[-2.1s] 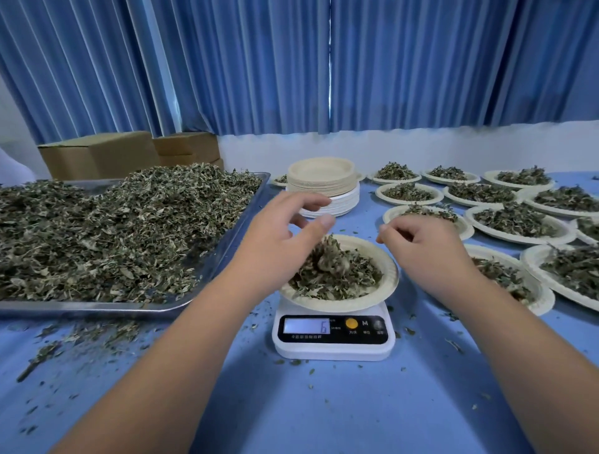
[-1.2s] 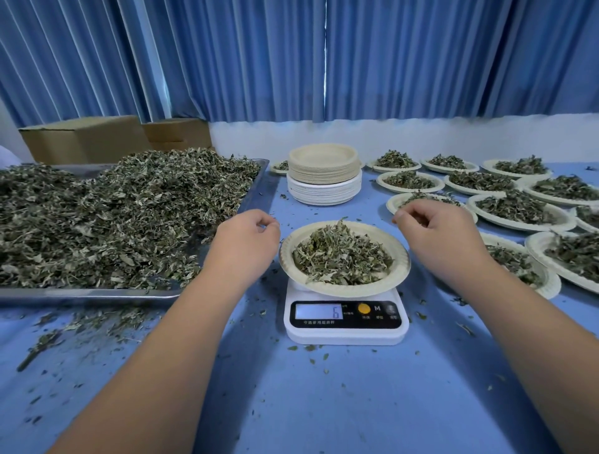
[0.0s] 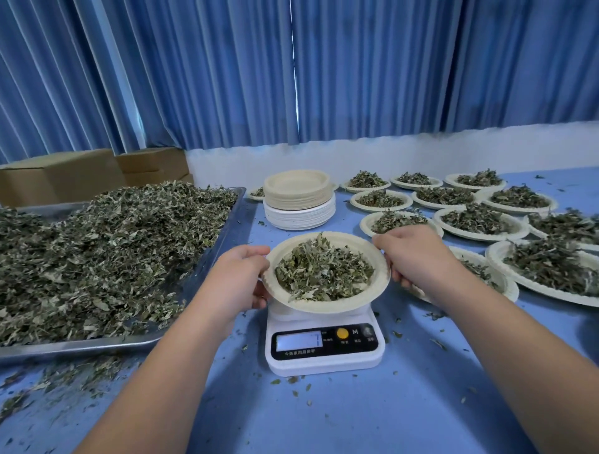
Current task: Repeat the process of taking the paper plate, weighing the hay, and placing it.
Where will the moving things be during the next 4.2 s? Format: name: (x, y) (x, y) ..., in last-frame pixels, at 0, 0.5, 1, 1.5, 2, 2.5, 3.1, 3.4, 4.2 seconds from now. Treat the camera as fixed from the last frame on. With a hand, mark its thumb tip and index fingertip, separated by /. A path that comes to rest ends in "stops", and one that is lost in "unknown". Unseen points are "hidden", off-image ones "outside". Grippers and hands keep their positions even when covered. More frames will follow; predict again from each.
beige paper plate with hay: (326, 272) (401, 242) outside outside outside outside hidden hidden hidden
left hand: (264, 264)/(274, 252) (340, 237)/(347, 220) outside (547, 247)/(559, 232) (552, 252)/(568, 235) (461, 203)/(488, 181) (268, 256)/(277, 249) (262, 251)/(269, 249) (263, 254)/(267, 247)
right hand: (376, 238)/(380, 259) (459, 228)/(450, 235) outside outside outside outside (307, 187)/(308, 173) (293, 198)/(295, 199) (298, 187)/(301, 196)

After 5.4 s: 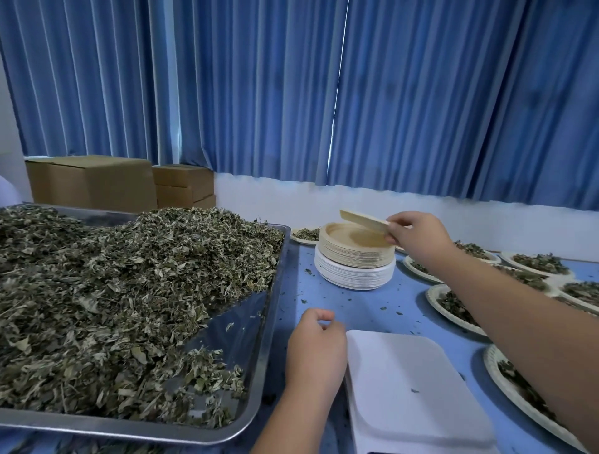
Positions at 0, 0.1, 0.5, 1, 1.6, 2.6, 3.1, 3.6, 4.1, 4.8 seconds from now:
beige paper plate: (369, 222) (374, 231) (410, 308) (420, 375) (424, 381) stops
handful of dried hay: hidden hidden hidden hidden hidden hidden (202, 362) (216, 369) (218, 371) (220, 372)
left hand: (332, 324)/(339, 313) (331, 324)/(338, 313) (319, 289)/(344, 300) (340, 330)/(338, 309) (242, 310)/(207, 306) (237, 322)/(208, 312) (244, 326)/(216, 325) (281, 320)/(255, 356) (279, 386)/(246, 373) (264, 371)/(241, 408)
right hand: (392, 226)/(383, 228) (397, 240)/(389, 241) (466, 313)/(453, 306) (480, 362)/(453, 338) (483, 327)/(471, 330) (482, 326)/(475, 339) (479, 327)/(471, 339) (483, 328)/(472, 339) (483, 331)/(472, 343) (483, 334)/(472, 351)

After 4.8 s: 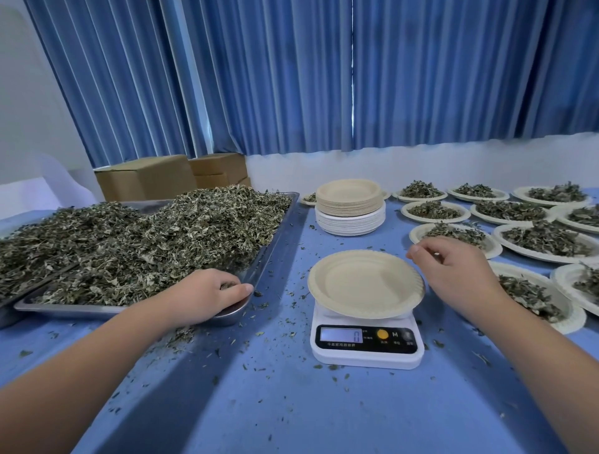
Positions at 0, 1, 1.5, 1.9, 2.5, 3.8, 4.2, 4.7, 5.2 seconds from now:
handful of dried hay: (227, 288) (369, 232) (374, 283) stops
handful of dried hay: hidden hidden hidden hidden (226, 296) (229, 299) (230, 294) (230, 286) (230, 270)
left hand: (252, 283)/(239, 306) (379, 204)/(361, 230) (322, 233)/(311, 244) (208, 294)/(196, 310) (238, 273)/(216, 296) (249, 270)/(236, 282) (263, 281)/(258, 281) (259, 289)/(236, 299) (247, 259)/(232, 250)

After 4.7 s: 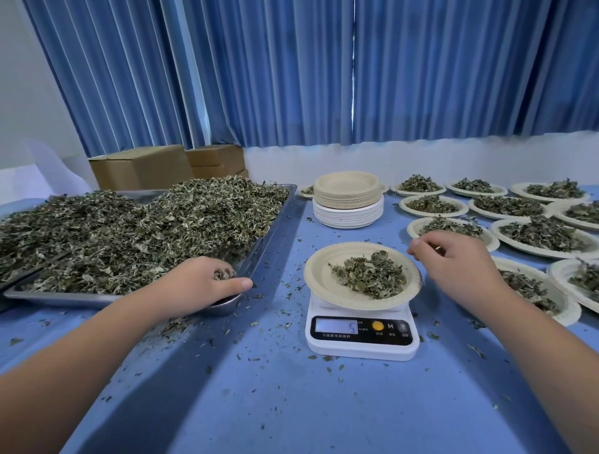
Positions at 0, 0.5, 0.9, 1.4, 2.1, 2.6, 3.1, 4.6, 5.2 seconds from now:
handful of dried hay: (225, 276) (225, 260) (256, 208) (342, 256) (349, 265) hidden hidden hidden hidden
left hand: (254, 279)/(230, 289) (243, 249)/(227, 240) (278, 205)/(257, 222) (383, 211)/(350, 232) (336, 224)/(346, 222) (290, 280)/(300, 272) (273, 311)/(280, 308) (246, 257)/(253, 250) (286, 249)/(298, 246)
right hand: (415, 240)/(407, 255) (415, 241)/(408, 255) (417, 237)/(411, 252) (416, 238)/(414, 255) (413, 239)/(411, 256) (415, 239)/(415, 259) (406, 255)/(405, 257) (421, 247)/(414, 251) (419, 247)/(414, 252)

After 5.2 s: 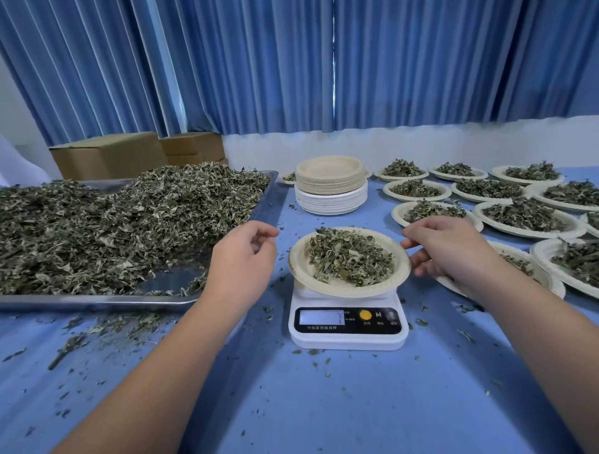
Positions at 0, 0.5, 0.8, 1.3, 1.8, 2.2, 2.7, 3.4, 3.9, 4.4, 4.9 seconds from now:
beige paper plate: (349, 262) (348, 262) (348, 262) (348, 262) (348, 262) (348, 262) (348, 262) (348, 262) (348, 262) (350, 262) (401, 241)
small tuft of dried hay: hidden hidden hidden (334, 243) (338, 243) (323, 212) hidden hidden hidden hidden hidden
left hand: (267, 237)/(279, 234) (281, 250)/(286, 261) (275, 247)/(279, 242) (339, 229)/(348, 220) (348, 240)/(357, 237) (320, 203)/(328, 195) (202, 211)/(207, 205) (271, 234)/(281, 236) (273, 236)/(282, 240) (293, 251)/(297, 245) (340, 245)/(345, 224)
right hand: (406, 231)/(401, 237) (409, 237)/(406, 248) (409, 238)/(407, 253) (412, 233)/(408, 244) (415, 233)/(410, 244) (417, 231)/(410, 241) (411, 230)/(404, 237) (409, 231)/(403, 240) (412, 232)/(405, 243) (409, 241)/(405, 257) (465, 218)/(451, 225)

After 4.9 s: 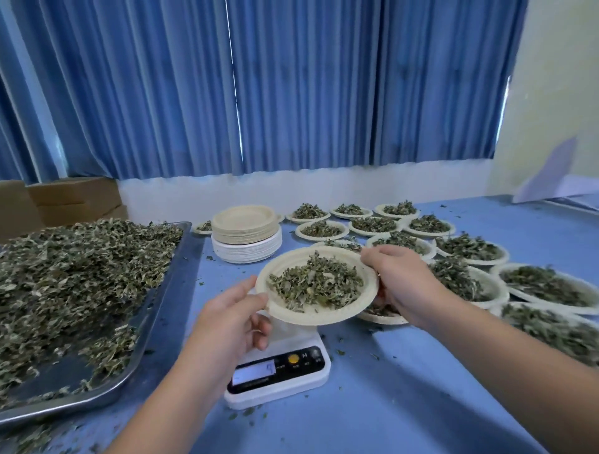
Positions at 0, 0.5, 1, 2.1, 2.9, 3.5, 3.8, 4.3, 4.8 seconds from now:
beige paper plate: (316, 285) (581, 324) outside outside (552, 314) hidden hidden hidden hidden
beige paper plate: (244, 218) (244, 218) (244, 218) (244, 218) (244, 218) (244, 218) (248, 217) (251, 212) (263, 227)
left hand: (266, 297)/(268, 276) (498, 323)/(488, 289) outside outside (236, 261)/(248, 255) (208, 296)/(216, 290) (210, 297)/(217, 287) (210, 295)/(217, 285) (196, 286)/(206, 274)
right hand: (361, 258)/(352, 264) outside outside outside (305, 255)/(302, 256) (246, 226)/(246, 217) (252, 224)/(249, 234) (249, 211)/(246, 217) (276, 224)/(273, 221)

